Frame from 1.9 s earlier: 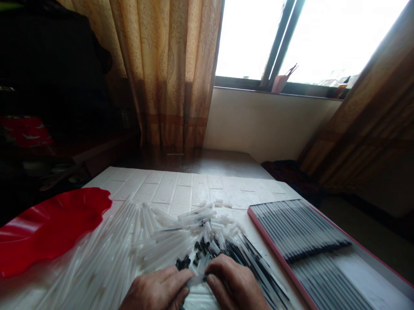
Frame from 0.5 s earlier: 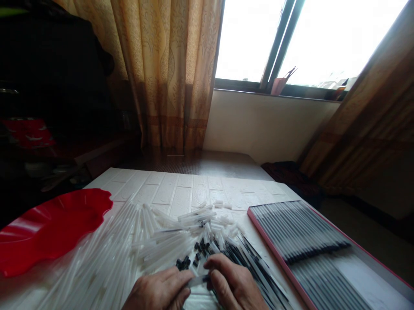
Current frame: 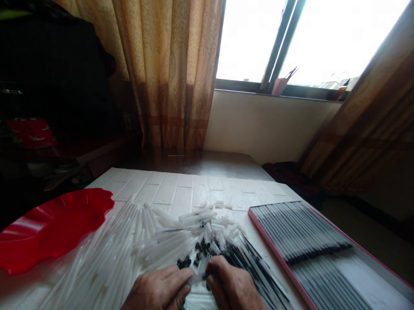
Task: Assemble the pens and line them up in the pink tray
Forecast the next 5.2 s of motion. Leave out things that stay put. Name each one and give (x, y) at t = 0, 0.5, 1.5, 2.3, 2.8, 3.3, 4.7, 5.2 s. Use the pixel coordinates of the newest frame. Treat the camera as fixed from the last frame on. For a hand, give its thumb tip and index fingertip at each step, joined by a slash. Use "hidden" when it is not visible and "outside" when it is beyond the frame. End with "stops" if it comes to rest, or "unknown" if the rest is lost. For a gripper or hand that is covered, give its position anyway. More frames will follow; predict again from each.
translucent pen with black tip: (195, 278) (189, 266) (174, 263) (172, 261) (191, 272) (192, 278) (194, 286) (194, 286)
translucent pen cap: hidden hidden hidden hidden (213, 256) (214, 257) (203, 283) (203, 283)
right hand: (207, 274)/(206, 281) (205, 275)/(196, 253) (188, 302)/(186, 299) (216, 262)/(211, 265) (214, 255)/(211, 249) (215, 257)/(214, 254) (205, 291)/(202, 296) (204, 292)/(200, 293)

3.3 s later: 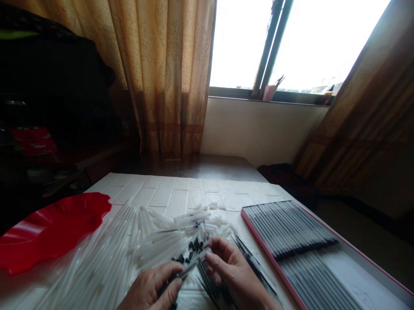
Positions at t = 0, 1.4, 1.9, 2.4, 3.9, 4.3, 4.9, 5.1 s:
translucent pen with black tip: (183, 273) (186, 282) (186, 282) (187, 268) (359, 290) (358, 293) hidden hidden
translucent pen cap: (204, 253) (195, 280) (195, 280) (200, 261) hidden hidden hidden hidden
right hand: (205, 252)/(205, 251) (196, 287)/(194, 292) (195, 287)/(192, 289) (192, 279)/(192, 267) (338, 266)/(322, 252) (337, 266)/(319, 259) (275, 274)/(258, 259) outside/(217, 277)

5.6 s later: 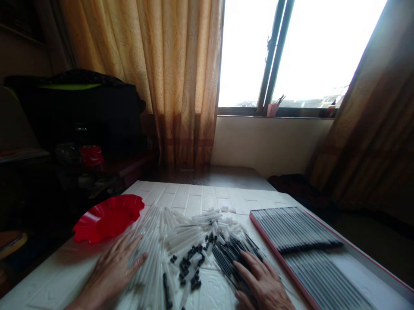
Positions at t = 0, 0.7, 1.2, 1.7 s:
pile of translucent pen barrels: (144, 254) (168, 254) (168, 251) (168, 251)
left hand: (143, 252)/(141, 236) (173, 254)/(173, 233) (144, 248)/(144, 234) (125, 225)/(128, 220)
right hand: (240, 289)/(233, 264) (239, 287)/(234, 268) (238, 292)/(237, 270) (241, 289)/(238, 272)

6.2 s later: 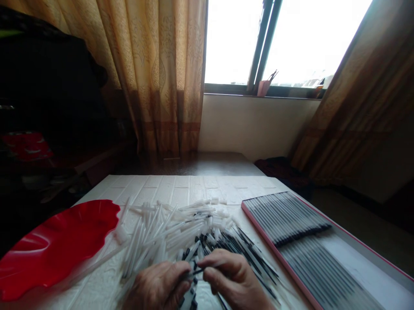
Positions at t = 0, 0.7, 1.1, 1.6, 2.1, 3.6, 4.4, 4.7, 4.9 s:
translucent pen barrel: (181, 269) (176, 271) (178, 271) (184, 272) (183, 274) (186, 283) (187, 284) (187, 279) (187, 279)
small black pen tip: hidden (196, 261) (199, 262) (197, 266) (196, 267) hidden hidden (197, 275) (198, 275)
right hand: (203, 271)/(196, 265) (203, 269)/(196, 267) (204, 266)/(199, 266) (203, 270)/(197, 269) (203, 268)/(195, 270) (202, 269)/(210, 292) (202, 273)/(211, 296) (201, 276)/(200, 279) (203, 278)/(202, 282)

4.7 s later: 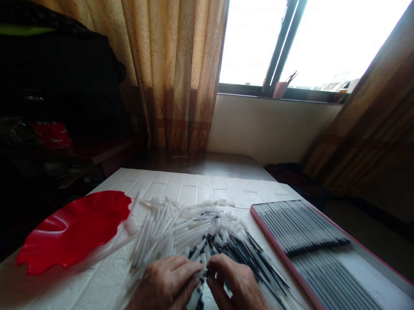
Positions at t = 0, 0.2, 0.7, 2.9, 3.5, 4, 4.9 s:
translucent pen barrel: (196, 276) (196, 276) (197, 277) (180, 248) (191, 259) (194, 261) (195, 266)
translucent pen cap: hidden hidden hidden (220, 229) (215, 240) (221, 235) (207, 258)
left hand: (196, 279)/(205, 270) (197, 279)/(205, 270) (200, 280)/(206, 274) (185, 246)/(190, 256) (193, 264)/(200, 269) (197, 267)/(203, 278) (196, 277)/(208, 275)
right hand: (210, 275)/(209, 277) (211, 277)/(210, 280) (210, 273)/(211, 282) (235, 234)/(220, 237) (221, 250)/(211, 242) (218, 236)/(220, 243) (202, 260)/(208, 257)

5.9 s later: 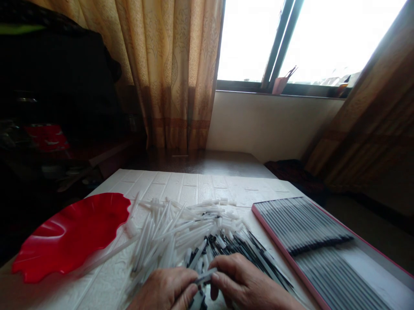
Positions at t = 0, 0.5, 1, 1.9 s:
left hand: (195, 287)/(202, 295) (192, 285)/(196, 297) (193, 286)/(194, 301) (194, 284)/(195, 303)
right hand: (210, 279)/(212, 298) (206, 273)/(215, 292) (204, 274)/(215, 292) (202, 272)/(214, 292)

